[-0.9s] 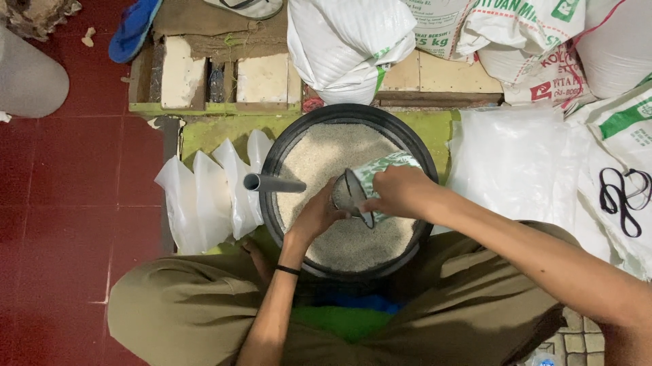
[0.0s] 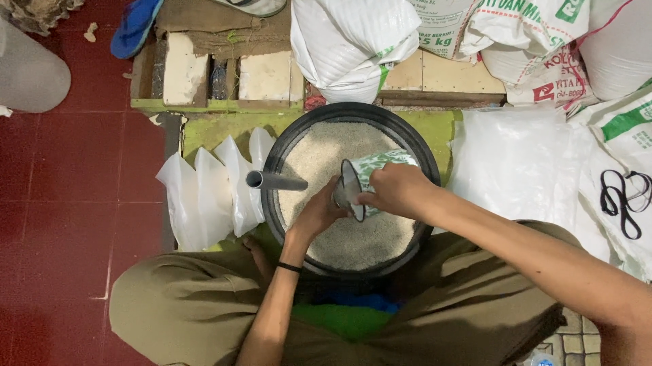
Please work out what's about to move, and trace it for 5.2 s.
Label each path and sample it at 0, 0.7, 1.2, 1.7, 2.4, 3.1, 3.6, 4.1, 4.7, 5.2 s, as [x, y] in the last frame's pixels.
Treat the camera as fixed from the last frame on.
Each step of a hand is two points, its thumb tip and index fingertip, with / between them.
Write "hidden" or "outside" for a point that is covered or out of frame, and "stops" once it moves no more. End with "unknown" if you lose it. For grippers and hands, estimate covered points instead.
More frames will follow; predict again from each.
green and white patterned mug: [382, 182] [384, 175] [380, 167] [382, 167] [390, 162] [396, 161] [400, 161] [401, 159] [411, 165] [413, 171]
small metal measuring cup: [346, 196] [351, 196] [353, 195] [353, 196] [356, 195] stops
right hand: [360, 199]/[385, 195] [361, 203]/[387, 196] [366, 199]/[390, 191] [365, 203]/[387, 197] [369, 197]/[396, 187] [371, 188]/[396, 183] [371, 189]/[399, 183] [372, 184]/[401, 182] [382, 190]/[413, 183] [386, 192]/[417, 187]

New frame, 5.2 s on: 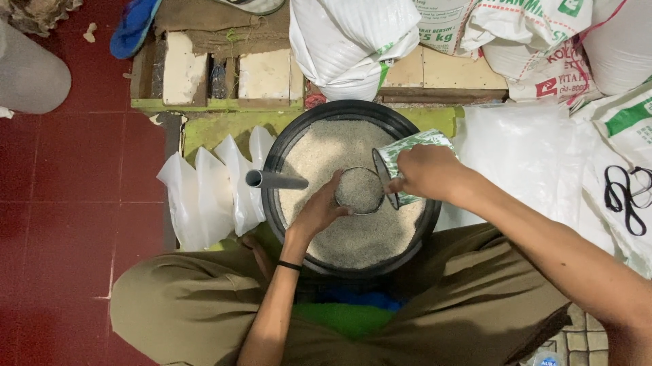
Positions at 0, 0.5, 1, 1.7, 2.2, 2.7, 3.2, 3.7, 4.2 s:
green and white patterned mug: [414, 167] [412, 176] [408, 180] [394, 185] [389, 179] stops
right hand: [386, 188]/[417, 183] [388, 193]/[413, 185] [386, 205]/[407, 194] [372, 206]/[396, 199] [369, 202]/[392, 191] [363, 199]/[389, 188] [367, 214]/[390, 199] stops

